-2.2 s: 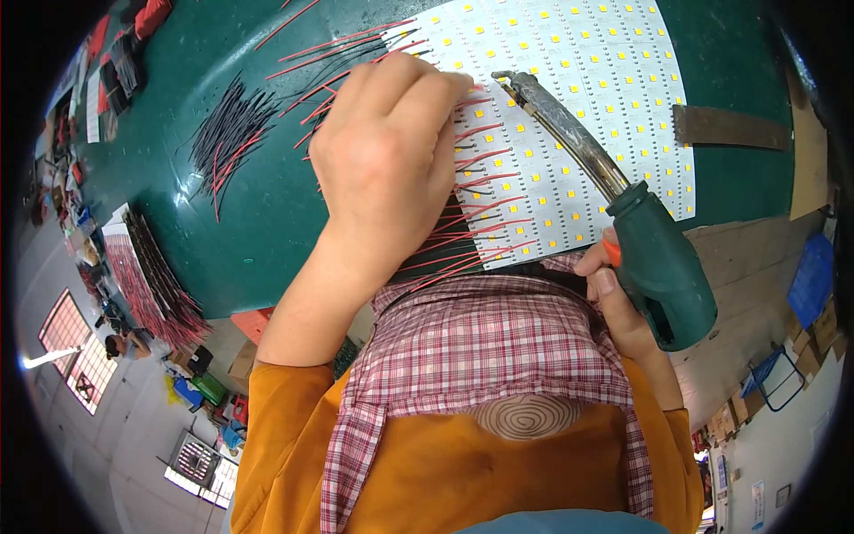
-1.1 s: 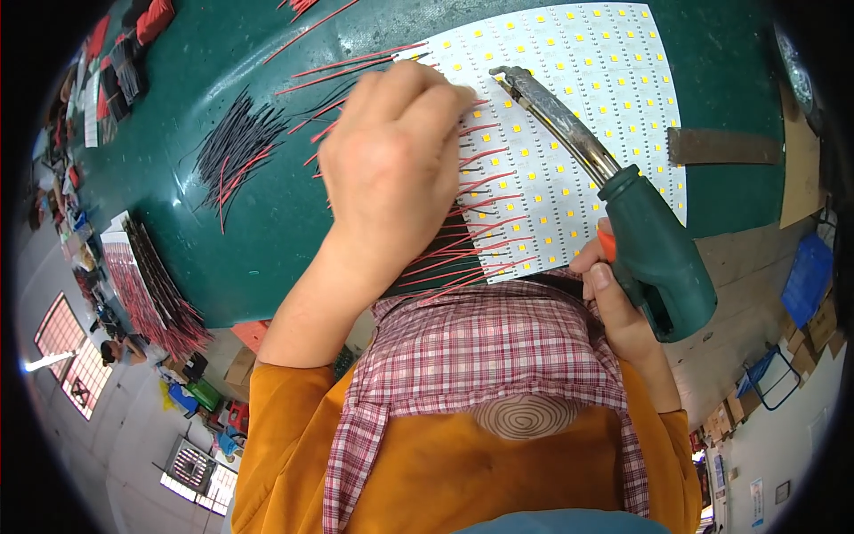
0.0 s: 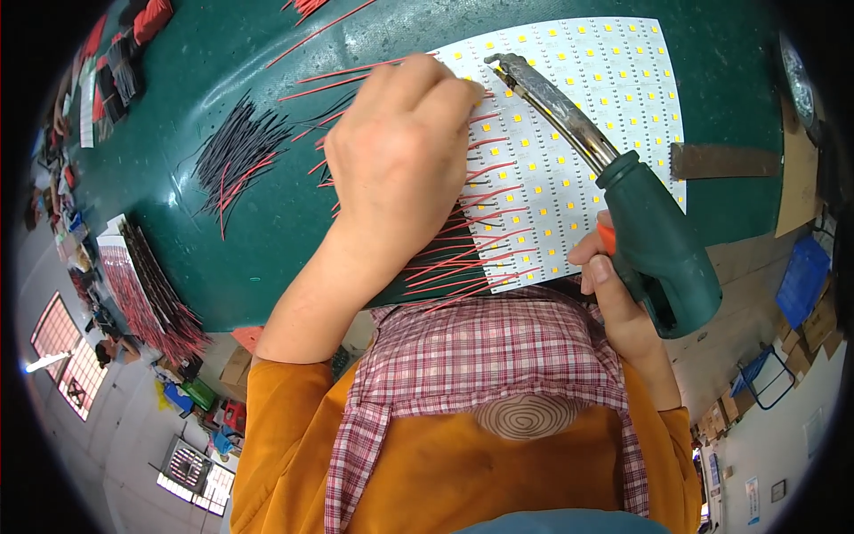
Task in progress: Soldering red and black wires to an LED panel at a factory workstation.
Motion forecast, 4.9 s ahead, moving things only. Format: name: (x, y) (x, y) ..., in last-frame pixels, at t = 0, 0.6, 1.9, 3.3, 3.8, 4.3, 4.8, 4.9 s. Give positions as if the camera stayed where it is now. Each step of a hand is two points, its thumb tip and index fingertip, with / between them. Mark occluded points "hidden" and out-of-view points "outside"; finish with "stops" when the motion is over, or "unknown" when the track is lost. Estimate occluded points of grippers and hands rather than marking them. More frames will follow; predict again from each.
green soldering gun: (623, 176) (630, 205) (615, 182) (640, 173) (639, 172) (633, 189) (620, 205) (620, 206)
short red wire: (486, 95) (489, 90) (423, 99) (423, 99) (423, 99) hidden hidden hidden
short red wire: hidden hidden (478, 66) (420, 116) stops
single red wire: (319, 31) (319, 31) (319, 31) hidden hidden (465, 72) (477, 94) (478, 95)
left hand: (452, 102)/(466, 91) (460, 125)/(473, 101) (448, 87)/(457, 80) outside outside (427, 86)/(444, 71) (444, 117)/(460, 99) (445, 118)/(461, 100)
right hand: (589, 262)/(592, 216) (590, 276)/(587, 270) (583, 265)/(584, 250) (602, 245)/(607, 202) (602, 253)/(607, 205) (594, 271)/(594, 234) (587, 285)/(580, 276) (588, 285)/(581, 279)

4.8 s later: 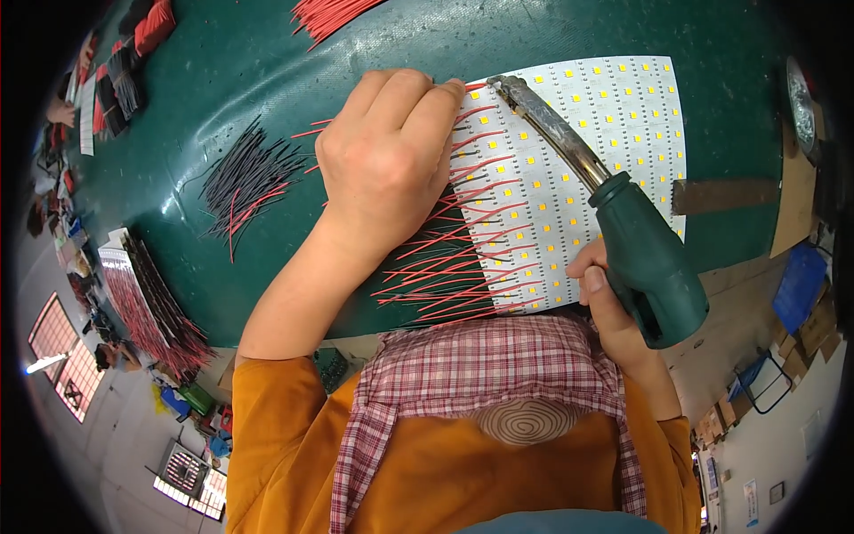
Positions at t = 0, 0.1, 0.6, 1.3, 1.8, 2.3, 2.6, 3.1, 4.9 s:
green soldering gun: (614, 195) (614, 196) (643, 193) (641, 204) (667, 205) (641, 221) (628, 223) (639, 218) (655, 200)
short red wire: (470, 112) (470, 112) (470, 112) (516, 96) (517, 90) (508, 103) (506, 99) (503, 98) hidden
single red wire: (471, 87) (472, 88) (488, 81) (488, 81) (488, 81) (488, 81) (488, 81) (488, 81) hidden
left hand: (439, 110)/(454, 91) (440, 111)/(456, 93) (399, 105)/(419, 84) (477, 107)/(499, 92) (475, 109)/(498, 90) (465, 128)/(487, 107) (468, 125)/(486, 103) (467, 112)/(485, 100) (216, 112)/(214, 95)
right hand: (583, 274)/(576, 266) (584, 274)/(577, 269) (605, 270)/(610, 225) (597, 277)/(593, 263) (610, 277)/(613, 243) (600, 289)/(607, 247) (592, 287)/(589, 276) (595, 288)/(593, 278) (611, 269)/(621, 228)

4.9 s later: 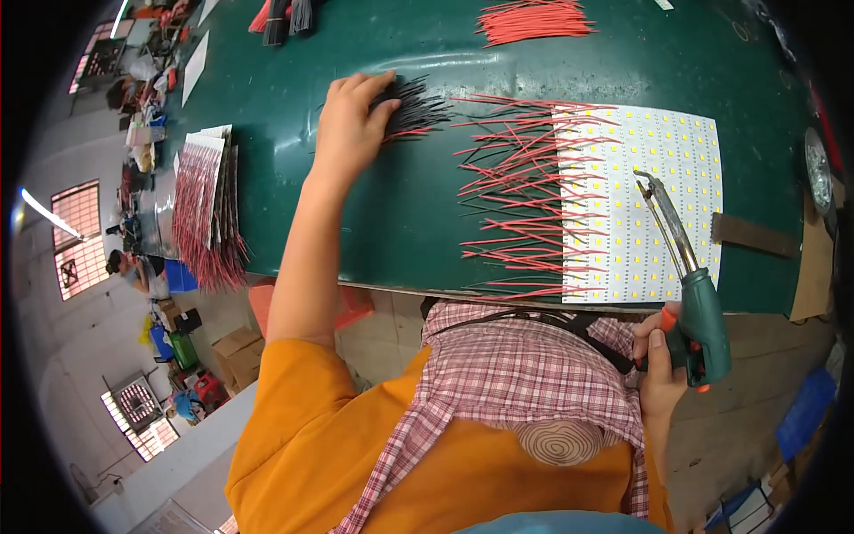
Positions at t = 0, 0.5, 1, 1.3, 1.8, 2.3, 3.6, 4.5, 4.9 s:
green soldering gun: (697, 282) (684, 291) (678, 289) (685, 291) (678, 291) (668, 324) (656, 364) (648, 360) (650, 356)
small bunch of black wires: (398, 85) (391, 64) (383, 63) (387, 60) (350, 32) hidden (592, 254) stops
left hand: (388, 95)/(391, 80) (386, 74)/(387, 62) (375, 70)/(375, 63) (384, 67)/(376, 61) (395, 66)/(391, 70) (499, 156)/(527, 146) (572, 274)/(590, 262) (576, 273)/(592, 266) (567, 262)/(587, 252)
right hand: (654, 331)/(668, 300) (643, 340)/(656, 311) (640, 337)/(652, 307) (642, 337)/(656, 308) (638, 337)/(650, 308) (632, 359)/(640, 329) (606, 389)/(611, 380) (613, 383)/(625, 366) (613, 382)/(624, 367)

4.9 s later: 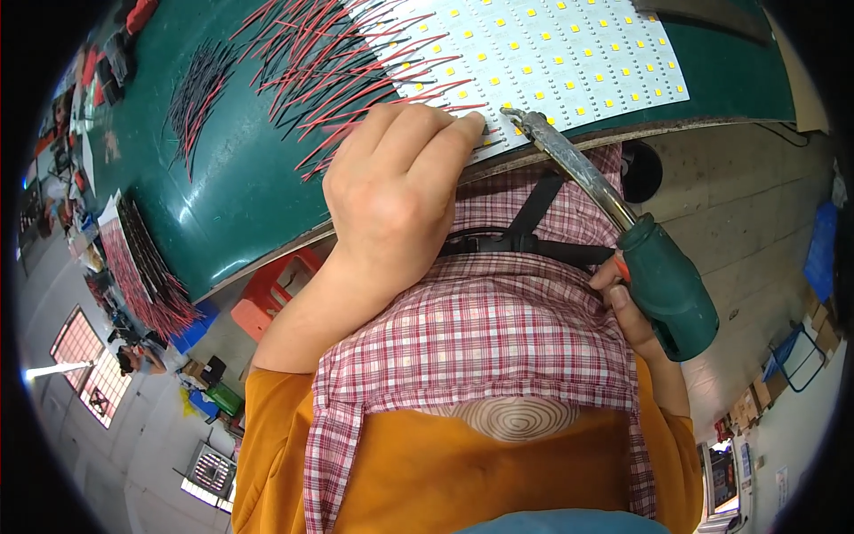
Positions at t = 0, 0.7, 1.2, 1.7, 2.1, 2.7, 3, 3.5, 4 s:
green soldering gun: (640, 236) (641, 233) (635, 223) (642, 219) (636, 207) (639, 204) (635, 191) (633, 193) (634, 180)
small bunch of black wires: (486, 128) (486, 118) (480, 104) (481, 102) (473, 87) (475, 88) (462, 68) (464, 71) (450, 54)
left hand: (452, 151)/(469, 125) (461, 149)/(475, 126) (447, 126)/(466, 104) (448, 131)/(467, 110) (438, 113)/(457, 94) (438, 122)/(456, 97) (427, 97)/(445, 73) (428, 100)/(446, 76) (422, 83)/(435, 61)
right hand: (601, 285)/(611, 261) (601, 284)/(603, 269) (597, 274)/(598, 262) (607, 282)/(605, 236) (597, 262)/(593, 262) (600, 262)/(593, 259) (597, 256)/(592, 250) (603, 255)/(600, 238) (600, 246)/(592, 244)

